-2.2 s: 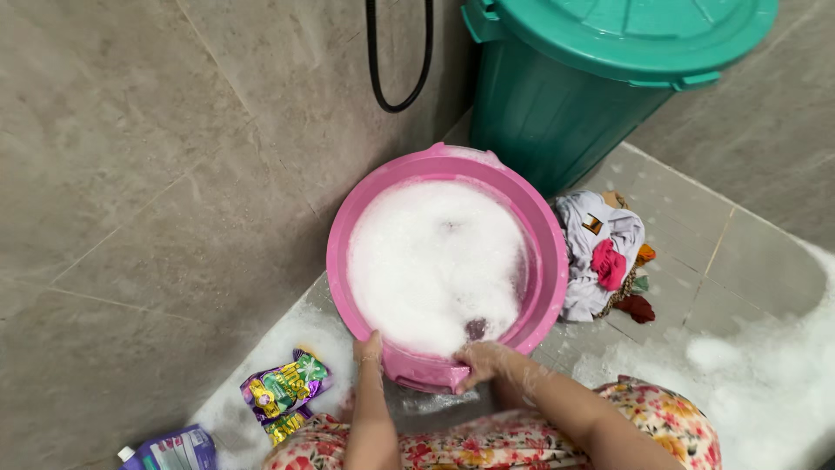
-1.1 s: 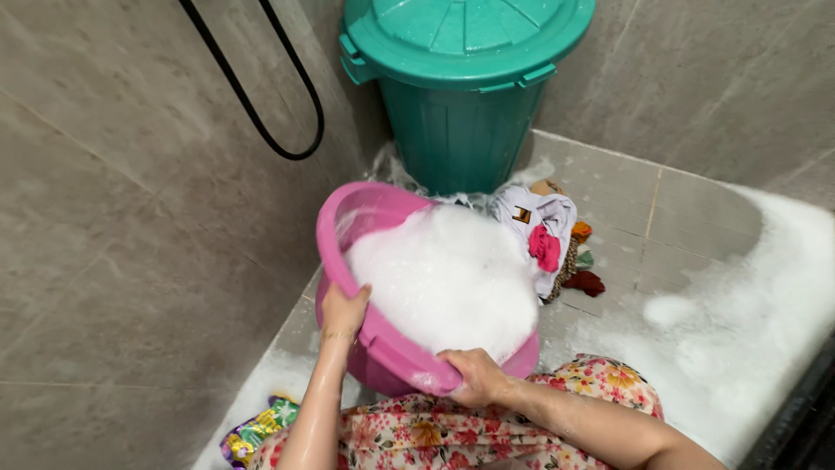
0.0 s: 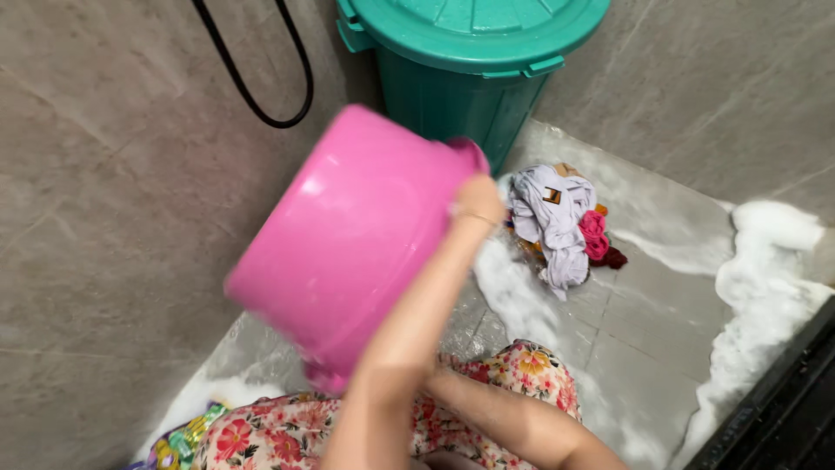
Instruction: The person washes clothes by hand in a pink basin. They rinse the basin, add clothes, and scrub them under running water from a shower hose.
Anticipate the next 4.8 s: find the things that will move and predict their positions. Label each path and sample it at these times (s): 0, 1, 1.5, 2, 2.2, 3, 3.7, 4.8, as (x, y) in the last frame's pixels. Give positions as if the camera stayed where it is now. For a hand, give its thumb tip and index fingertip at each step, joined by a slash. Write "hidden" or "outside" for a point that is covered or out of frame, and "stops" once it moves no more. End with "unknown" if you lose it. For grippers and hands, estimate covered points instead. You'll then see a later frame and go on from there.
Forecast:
pink plastic basin: (355, 245) (391, 283) (373, 271) (330, 244) stops
purple and green detergent packet: (183, 441) hidden hidden hidden hidden hidden hidden (200, 469)
left hand: (493, 200)/(488, 196) (315, 314)/(293, 313) (321, 322)/(303, 318) (356, 286)/(352, 277) (366, 257)/(367, 257) (336, 201)/(352, 200) (341, 264)/(347, 272) (291, 448)/(263, 439)
right hand: (391, 325)/(392, 305) (378, 384)/(374, 366) outside outside (301, 41)/(300, 61) (273, 161)/(290, 166) (340, 251)/(341, 264) (288, 336)/(286, 332)

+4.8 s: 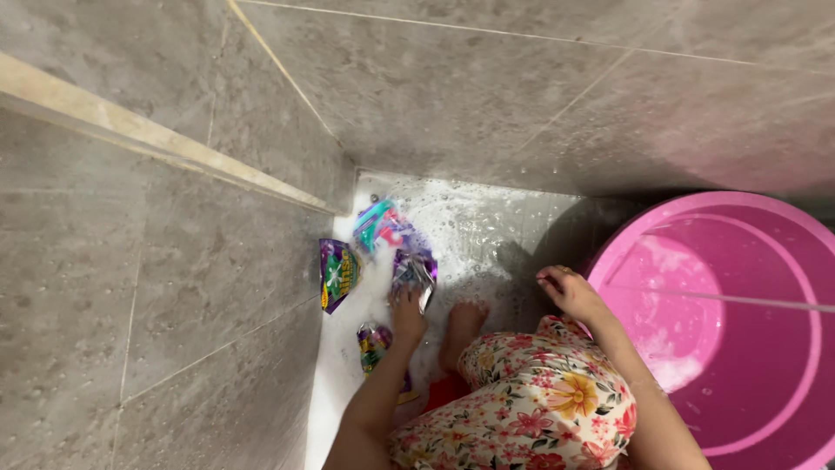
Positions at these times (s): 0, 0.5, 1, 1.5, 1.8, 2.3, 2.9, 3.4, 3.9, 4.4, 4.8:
purple and green detergent packet: (415, 274) (390, 208) (409, 222) stops
purple and green detergent packet: (377, 352) (377, 352) (395, 337) (424, 242) (387, 212) (390, 191) stops
lavender spouted bleach pouch: (385, 227) (385, 227) (385, 227) (385, 227) (385, 227) (385, 227) (385, 227) (413, 264) (399, 253) (389, 247) (417, 271)
left hand: (421, 310)/(418, 281) (396, 239)/(385, 221) (410, 329)/(382, 307) (413, 227)/(405, 219) (375, 220)/(392, 213) (383, 273)/(364, 278) (449, 281)/(441, 260) (417, 278)/(412, 275) (378, 256)/(376, 245) (409, 253)/(406, 239) (676, 278)/(662, 276)
right hand: (543, 284)/(541, 276) (535, 275)/(531, 269) (473, 224)/(469, 213) (486, 233)/(483, 225) (488, 232)/(486, 224) (559, 217)/(557, 211) (562, 241)/(559, 235) (553, 246)/(551, 238) (557, 242)/(554, 236) (605, 243)/(598, 238) (761, 278)/(745, 284)

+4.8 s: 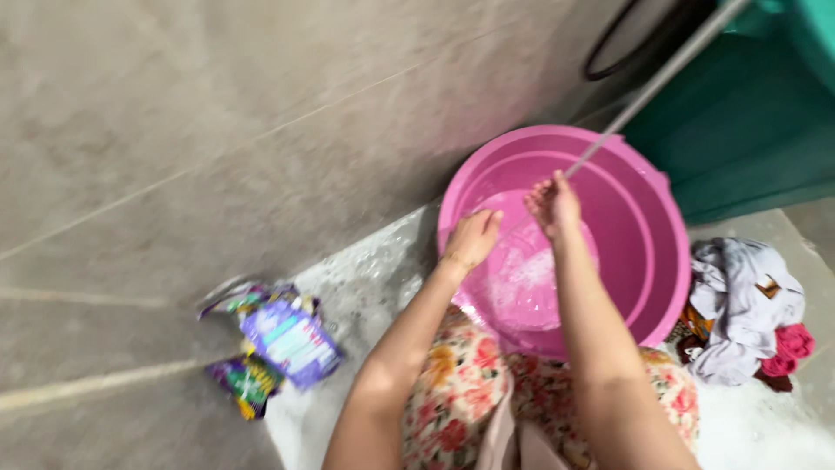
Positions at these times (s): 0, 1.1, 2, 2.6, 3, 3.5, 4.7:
pink plastic basin: (564, 245) (564, 245) (551, 260) (530, 271) (556, 270) (543, 254) (676, 246)
left hand: (494, 216)/(491, 218) (579, 243)/(534, 215) (450, 282)/(420, 268) (603, 296)/(587, 276) (681, 321)/(670, 292) (544, 283)/(527, 256) (462, 309)/(459, 298)
right hand: (557, 176)/(549, 188) (506, 167)/(508, 173) (624, 330)/(634, 344) (550, 350)/(549, 354) (545, 352)/(544, 355) (589, 339)/(591, 341) (709, 312)/(729, 320)

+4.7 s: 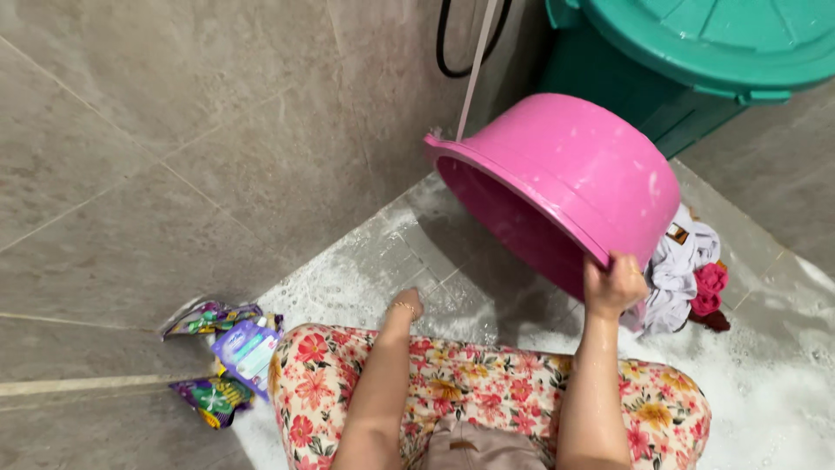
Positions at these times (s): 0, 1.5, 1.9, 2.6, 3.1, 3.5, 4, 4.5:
pink plastic basin: (558, 198) (449, 244) (437, 229) (486, 254) (516, 273) (465, 260) (515, 259) (618, 201)
left hand: (418, 303)/(415, 294) (358, 272)/(336, 248) (377, 264)/(358, 246) (401, 268)/(384, 268) (415, 300)/(416, 311) (380, 303)/(378, 309) (414, 309)/(416, 317) (481, 326)/(479, 332)
right hand: (601, 250)/(615, 252) (434, 171)/(419, 153) (453, 240)/(469, 219) (587, 264)/(592, 263) (617, 239)/(623, 229) (571, 231)/(573, 223) (610, 241)/(618, 225) (503, 244)/(537, 210)

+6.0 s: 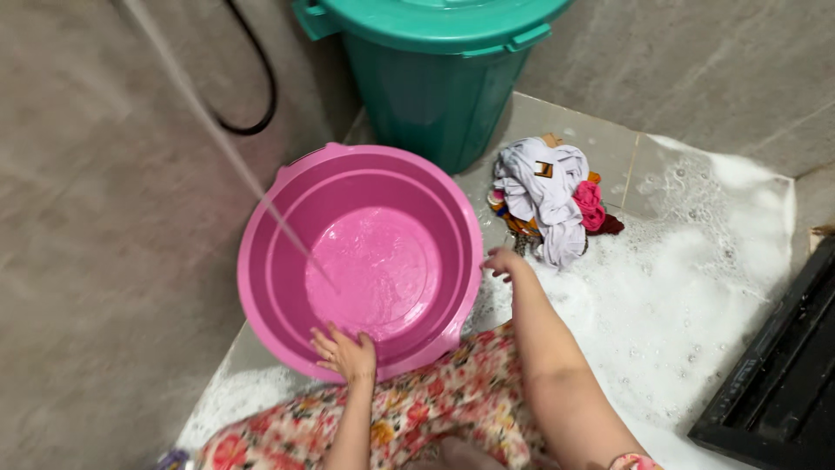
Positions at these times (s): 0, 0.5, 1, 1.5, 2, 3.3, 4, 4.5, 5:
bundle of white, pink and orange clothes: (548, 196) (548, 196) (551, 195) (523, 268) (637, 274) (381, 263) (358, 246) stops
leopard-print and maroon clothes: (607, 226) (607, 226) (607, 226) (607, 226) (607, 226) (607, 226) (533, 339) (540, 306) (360, 296)
left hand: (364, 336)/(331, 326) (396, 361)/(388, 345) (382, 379)/(379, 362) (394, 369)/(395, 352) (375, 356)/(375, 340) (333, 275)/(335, 273) (387, 314)/(387, 307) (416, 320)/(419, 300) (402, 340)/(395, 302)
right hand: (478, 266)/(485, 260) (544, 242)/(597, 217) (553, 251)/(548, 237) (520, 321)/(529, 299) (666, 332)/(693, 319) (391, 284)/(402, 245) (495, 337)/(499, 305) (560, 323)/(561, 300) (414, 305)/(425, 262)

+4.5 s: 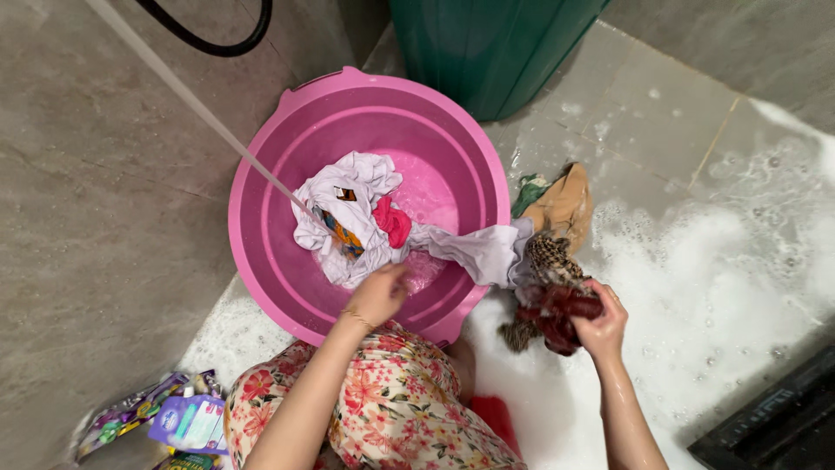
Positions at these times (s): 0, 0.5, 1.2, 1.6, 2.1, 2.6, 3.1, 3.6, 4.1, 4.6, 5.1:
bundle of white, pink and orange clothes: (352, 217) (352, 217) (352, 217) (335, 212) (345, 220) (323, 221) stops
leopard-print and maroon clothes: (555, 294) (330, 280) (391, 252) stops
green floral and tan garments: (557, 206) (557, 206) (552, 226) (564, 252) (516, 178) (343, 199) (343, 199) (343, 199) (337, 200) (347, 230) (368, 226)
pink scrub brush: hidden hidden hidden hidden hidden hidden (504, 297) (328, 248) (203, 373) (195, 372) (195, 372)
left hand: (410, 291)/(416, 268) (394, 307)/(391, 265) (455, 313)/(466, 258) (461, 274)/(463, 265) (375, 246)/(366, 232) (335, 249)/(329, 241) (344, 250)/(342, 241) (359, 245)/(354, 237) (243, 335)/(235, 355) (310, 260)/(306, 247) (353, 215)/(354, 213)
right hand: (573, 311)/(580, 286) (399, 295)/(417, 248) (498, 261)/(517, 223) (567, 275)/(589, 246) (520, 229)/(563, 175) (519, 250)/(533, 241) (496, 288)/(515, 276) (381, 258)/(376, 236) (334, 213)/(352, 194) (388, 268)/(390, 255) (402, 210)/(411, 199)

